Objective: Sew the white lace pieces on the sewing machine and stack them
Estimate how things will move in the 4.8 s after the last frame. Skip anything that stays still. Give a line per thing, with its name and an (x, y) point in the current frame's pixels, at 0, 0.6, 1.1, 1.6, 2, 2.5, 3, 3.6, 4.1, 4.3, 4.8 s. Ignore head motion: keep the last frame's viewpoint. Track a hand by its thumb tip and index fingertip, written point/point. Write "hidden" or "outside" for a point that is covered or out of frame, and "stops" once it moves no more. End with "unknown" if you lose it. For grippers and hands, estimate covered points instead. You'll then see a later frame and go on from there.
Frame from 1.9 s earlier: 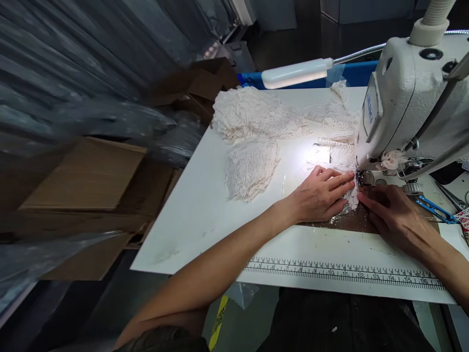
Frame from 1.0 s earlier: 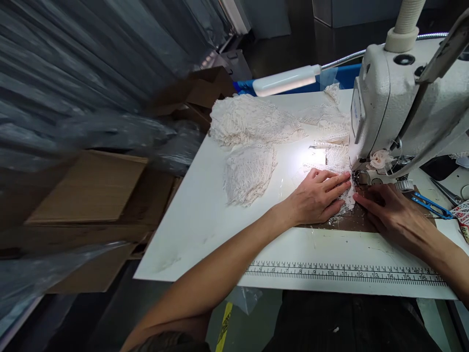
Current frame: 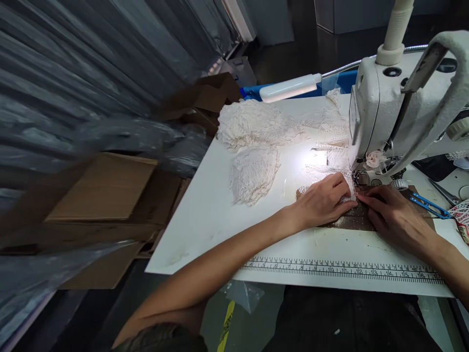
left hand: (355, 200)/(346, 197) (348, 197)/(347, 203) (346, 196)/(345, 196) (347, 195)/(349, 190) (348, 197)/(351, 188) (348, 196)/(350, 187) (347, 197)/(349, 189) (349, 198)/(349, 186) (346, 196)/(346, 193) (346, 196)/(347, 191) (347, 197)/(350, 187)

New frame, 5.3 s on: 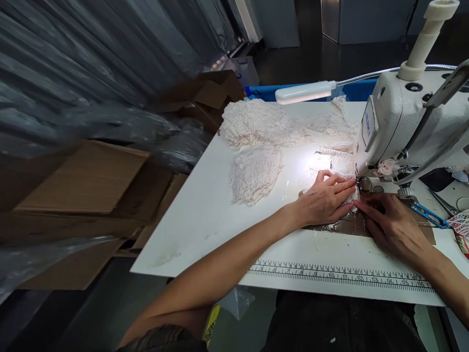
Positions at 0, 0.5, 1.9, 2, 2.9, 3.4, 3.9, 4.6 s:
white lace piece: (349, 179) (349, 182) (349, 185) (349, 185) (348, 182) (348, 181) (346, 175) (344, 169)

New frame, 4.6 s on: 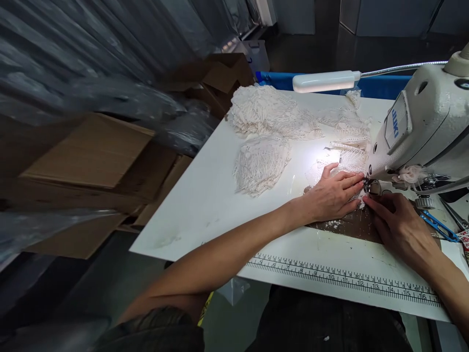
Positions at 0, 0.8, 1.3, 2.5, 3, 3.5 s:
white lace piece: (355, 169) (358, 178) (360, 178) (354, 176) (353, 171) (353, 167)
left hand: (360, 199)/(365, 188) (359, 199)/(355, 198) (361, 197)/(358, 199) (359, 209)/(358, 203) (356, 210)/(359, 199) (356, 209)/(363, 189)
right hand: (377, 212)/(364, 199) (392, 210)/(383, 206) (384, 205)/(369, 198) (376, 214)/(363, 202) (377, 210)/(363, 196) (381, 209)/(370, 198)

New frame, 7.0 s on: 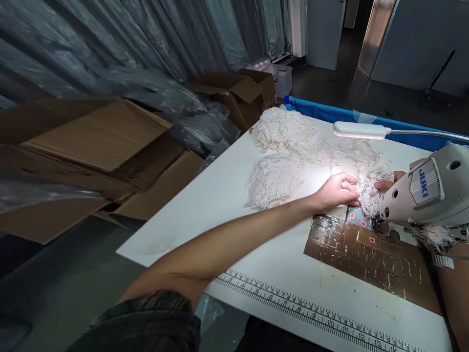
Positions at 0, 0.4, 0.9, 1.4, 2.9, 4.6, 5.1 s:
white lace piece: (369, 194) (370, 193) (356, 200) (353, 199) (360, 192) (370, 189) (370, 189)
left hand: (359, 196)/(358, 183) (359, 197)/(360, 185) (344, 175)/(331, 188) (347, 172)/(338, 179) (352, 175)/(354, 167) (278, 191)/(276, 196) (301, 196)/(293, 157)

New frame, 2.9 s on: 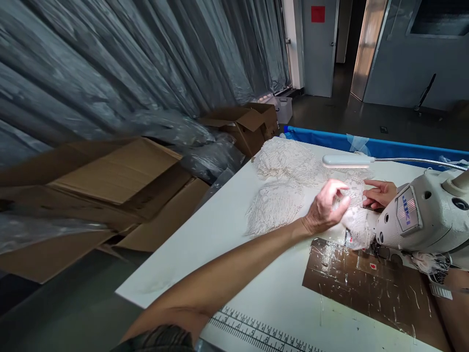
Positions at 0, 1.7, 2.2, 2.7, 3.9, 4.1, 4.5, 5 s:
white lace piece: (358, 215) (367, 211) stops
white lace piece: hidden hidden (323, 308) (323, 308) (359, 280) (363, 280) (364, 272) (362, 282)
left hand: (347, 199)/(349, 190) (277, 219)/(275, 224) (299, 224)/(290, 184) (299, 255)/(298, 218) (358, 245)/(361, 238) (364, 248)/(364, 248) (373, 287)/(372, 261) (365, 267)/(374, 267)

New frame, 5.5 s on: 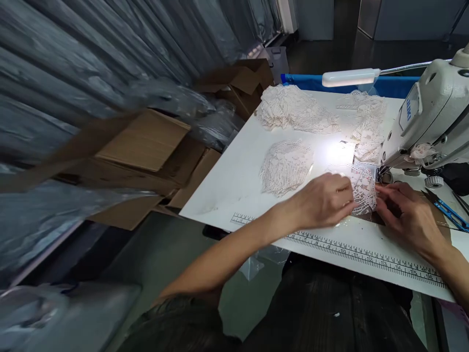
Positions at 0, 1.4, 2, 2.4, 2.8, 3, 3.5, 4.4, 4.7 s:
white lace piece: (362, 192) (360, 186) (359, 186) (358, 183) (361, 185) (360, 184) (360, 184) (363, 178) (363, 176)
left hand: (359, 201)/(348, 203) (374, 196)/(371, 200) (370, 200)/(367, 203) (370, 205)/(369, 204) (368, 200)/(370, 190) (367, 199)/(370, 190) (370, 198)/(371, 189) (370, 189)/(374, 182) (370, 189)/(375, 182)
right hand: (377, 199)/(370, 189) (385, 195)/(372, 182) (387, 195)/(373, 184) (387, 205)/(369, 201) (385, 207)/(370, 200) (385, 207)/(370, 200) (385, 208)/(369, 200) (383, 200)/(371, 194) (383, 200)/(371, 194)

